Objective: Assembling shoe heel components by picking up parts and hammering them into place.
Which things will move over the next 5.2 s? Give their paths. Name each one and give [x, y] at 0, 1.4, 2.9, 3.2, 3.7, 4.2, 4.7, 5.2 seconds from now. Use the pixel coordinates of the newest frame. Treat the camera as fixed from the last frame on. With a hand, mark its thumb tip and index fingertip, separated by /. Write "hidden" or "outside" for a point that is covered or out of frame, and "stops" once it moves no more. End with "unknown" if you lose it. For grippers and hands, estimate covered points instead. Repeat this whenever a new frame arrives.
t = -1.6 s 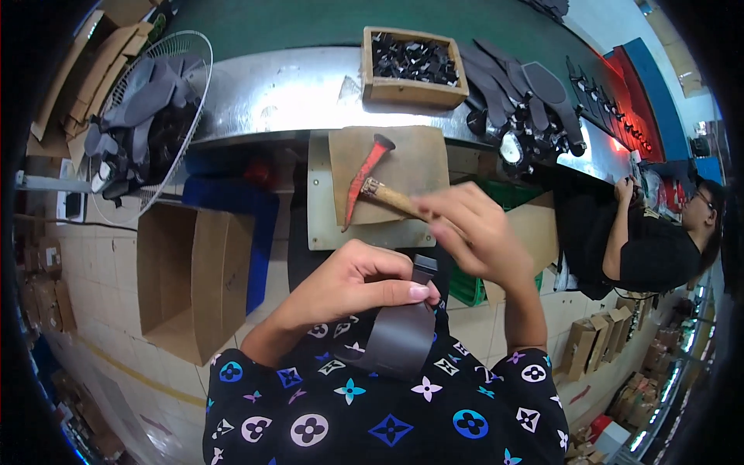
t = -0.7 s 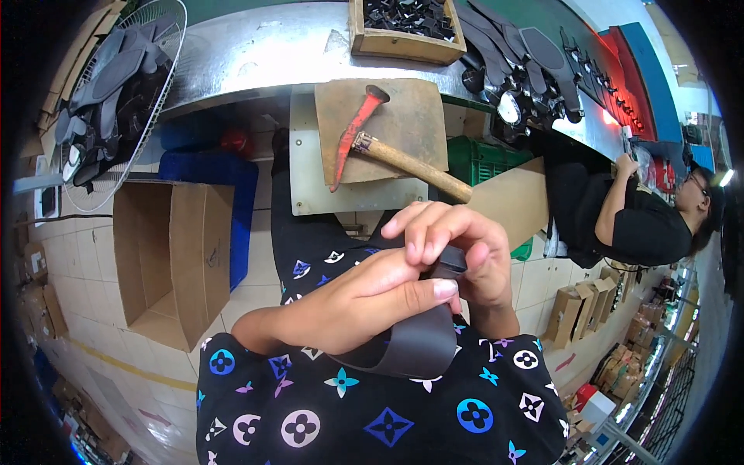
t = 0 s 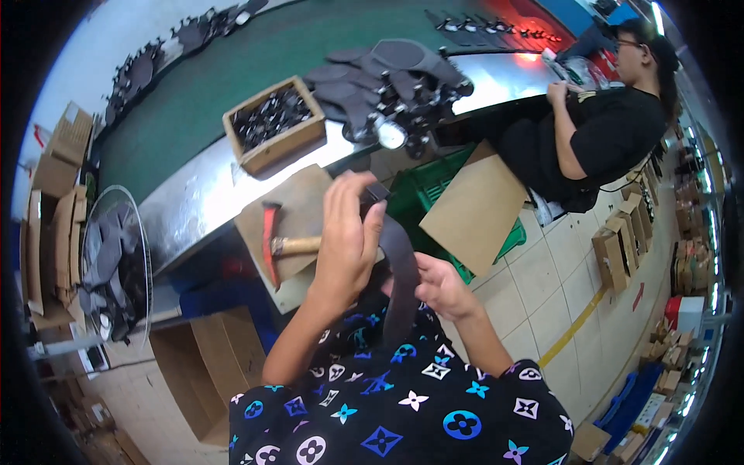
red hammer with wooden handle: [286, 245] [334, 235] [361, 148] [310, 149] [279, 195] [300, 168] [343, 199] [314, 213]
dark heeled shoe sole: [400, 270] [475, 197] hidden hidden hidden hidden hidden hidden
dark heeled shoe sole: hidden [284, 256] [310, 246] [324, 250] [342, 256] [340, 254] [342, 252] [346, 259]
small black heel tip: hidden hidden [323, 196] [295, 190] [297, 196] [298, 202] [298, 201] hidden
left hand: [386, 210]/[371, 193] [255, 231]/[236, 219] [284, 196]/[265, 180] [293, 200]/[285, 187] [297, 211]/[290, 196] [297, 211]/[292, 197] [310, 221]/[264, 178] [304, 230]/[295, 205]
right hand: [422, 276]/[396, 250] [350, 254]/[368, 214] [331, 201]/[328, 182] [306, 196]/[306, 186] [307, 201]/[293, 188] [314, 210]/[310, 190] [336, 229]/[330, 208] [333, 234]/[326, 216]

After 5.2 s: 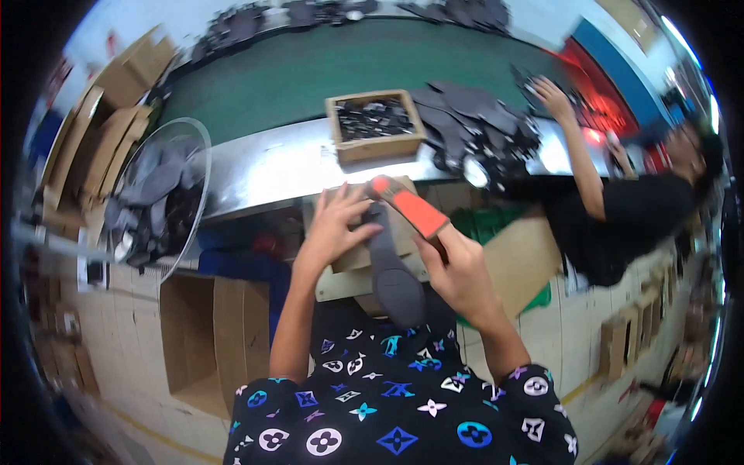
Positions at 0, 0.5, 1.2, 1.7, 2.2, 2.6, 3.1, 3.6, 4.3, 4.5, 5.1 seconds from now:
red hammer with wooden handle: [413, 215] [398, 212] [390, 217] stops
dark heeled shoe sole: [393, 270] [345, 268] [426, 360] [423, 356] [395, 314] [409, 378] [431, 352] [515, 250] stops
dark heeled shoe sole: hidden hidden hidden hidden hidden hidden hidden hidden [472, 98] [493, 78] [273, 104]
small black heel tip: hidden hidden [437, 293] [440, 288] [438, 235] [426, 304] hidden hidden hidden hidden hidden
left hand: [373, 230]/[370, 204] [381, 284]/[394, 265] [437, 308]/[449, 330] [430, 307]/[439, 281] [413, 288]/[426, 285] [414, 311]/[415, 258] [414, 330]/[422, 267] [389, 264]/[389, 223] [384, 252]/[392, 235] [388, 225]/[396, 212] [257, 120]/[257, 110]
right hand: [422, 239]/[421, 221] [376, 229]/[370, 223] [464, 277]/[409, 294] [438, 305]/[412, 272] [437, 248]/[426, 217] [423, 312]/[399, 284] [474, 297]/[473, 266] [560, 194]/[564, 189] [497, 112]/[509, 109] [517, 69]/[525, 80] [352, 191]/[341, 151]

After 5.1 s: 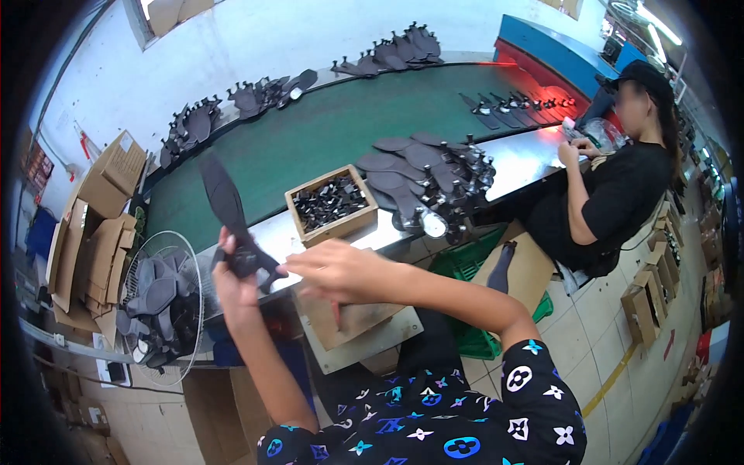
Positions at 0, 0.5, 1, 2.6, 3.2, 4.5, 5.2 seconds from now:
red hammer with wooden handle: [337, 312] [337, 312] [337, 312] [443, 244] [416, 228] [330, 267] [368, 272]
dark heeled shoe sole: [232, 221] [123, 247] hidden hidden hidden hidden hidden
dark heeled shoe sole: hidden [441, 175] [386, 205] [351, 339] [351, 339] [365, 336] [366, 332]
left hand: [223, 240]/[221, 229] [120, 259]/[122, 260] [212, 293]/[158, 266] [329, 204]/[324, 197] [346, 309]/[338, 300] [340, 291]/[332, 278] [340, 291]/[339, 277]
right hand: [311, 288]/[290, 260] [457, 189]/[460, 177] [410, 235]/[393, 227] [426, 268]/[424, 261] [358, 307]/[348, 289] [343, 284]/[337, 272] [379, 313]/[375, 291]

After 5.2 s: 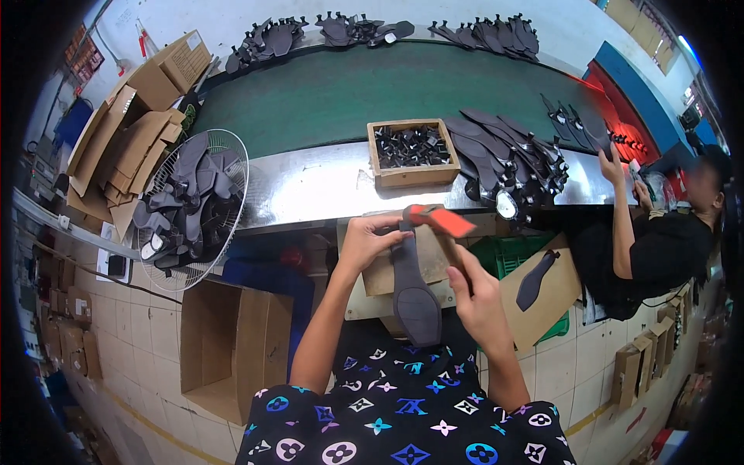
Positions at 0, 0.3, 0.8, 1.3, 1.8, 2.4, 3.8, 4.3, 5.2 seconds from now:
red hammer with wooden handle: [442, 224] [488, 251] [440, 238] [398, 253] [409, 260] stops
dark heeled shoe sole: [414, 285] [412, 284] [414, 285] [411, 356] [428, 392] [494, 350] [450, 393] [461, 328] [191, 234]
small black heel tip: hidden [403, 225] [410, 256] [420, 303] [445, 343] hidden [450, 344] hidden hidden
left hand: [402, 235]/[405, 221] [404, 242]/[379, 188] [401, 241]/[399, 221] [424, 324]/[437, 324] [442, 360]/[458, 372] [468, 319]/[469, 289] [451, 358]/[443, 364] [449, 341]/[456, 322] [412, 235]/[362, 189]
right hand: [450, 267]/[452, 244] [459, 276]/[465, 245] [445, 276]/[449, 249] [433, 284]/[422, 270] [463, 340]/[427, 343] [543, 319]/[536, 304] [456, 344]/[440, 336] [489, 274]/[481, 256] [434, 201]/[408, 199]

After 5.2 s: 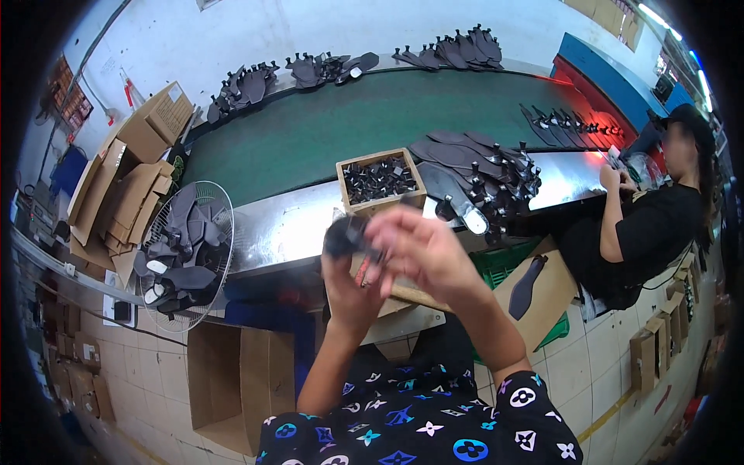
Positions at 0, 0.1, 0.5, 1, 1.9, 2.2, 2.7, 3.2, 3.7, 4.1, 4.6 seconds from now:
red hammer with wooden handle: [398, 292] [398, 292] [445, 305] [479, 314] [485, 210] [477, 221] [437, 209] [389, 211] [365, 236] [368, 235] [404, 250]
dark heeled shoe sole: [346, 238] [351, 233] [385, 297] [384, 305] [384, 305] [384, 305] [376, 300] [397, 307] stops
small black heel tip: hidden hidden hidden hidden [407, 252] [409, 272] [400, 252] [385, 247] hidden hidden hidden
left hand: [381, 265]/[331, 228] [357, 259]/[327, 237] [371, 277]/[354, 256] [366, 185]/[369, 181] [398, 257]/[398, 235] [397, 279]/[398, 263] [378, 252]/[362, 236] [386, 256]/[381, 245] [390, 259]/[378, 247] [385, 259]/[375, 250] [383, 261]/[385, 246]
right hand: [388, 233]/[369, 233] [403, 263]/[382, 240] [461, 330]/[461, 319] [461, 338]/[463, 325] [422, 266]/[421, 245] [416, 280]/[411, 266] [403, 258]/[406, 251] [392, 246]/[390, 239] [398, 257]/[391, 243] [398, 260]/[390, 244] [422, 288]/[422, 265]

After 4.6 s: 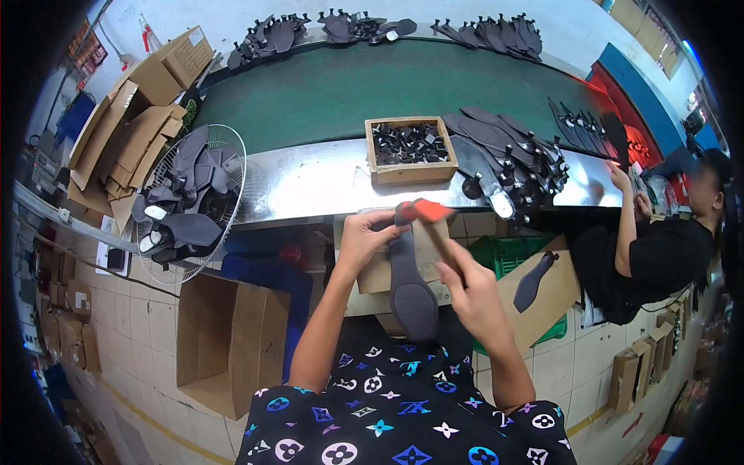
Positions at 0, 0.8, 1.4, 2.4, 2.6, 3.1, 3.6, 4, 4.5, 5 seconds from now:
red hammer with wooden handle: [428, 221] [434, 227] [395, 251] [407, 257] stops
dark heeled shoe sole: [410, 282] [412, 280] [411, 352] [443, 362] [431, 362] [415, 377] [198, 168] [211, 148] stops
dark heeled shoe sole: [482, 177] [482, 177] [482, 177] [482, 177] [482, 177] [482, 177] [482, 177] [483, 167] [505, 122] [374, 267]
small black heel tip: hidden hidden [418, 303] [439, 322] [440, 325] [442, 358] hidden hidden hidden hidden
left hand: [399, 231]/[403, 214] [404, 242]/[399, 218] [423, 321]/[434, 325] [439, 338]/[439, 337] [438, 345]/[447, 344] [431, 378]/[444, 366] [158, 209]/[140, 209] [265, 208]/[252, 189] [452, 248]/[461, 197] [374, 220]/[371, 209]
right hand: [443, 264]/[445, 240] [437, 269]/[440, 249] [425, 288]/[415, 268] [447, 322]/[432, 306] [452, 331]/[429, 311] [458, 378]/[421, 342] [508, 219]/[506, 211] [498, 200]/[500, 187] [529, 161]/[531, 153] [431, 293]/[440, 251]

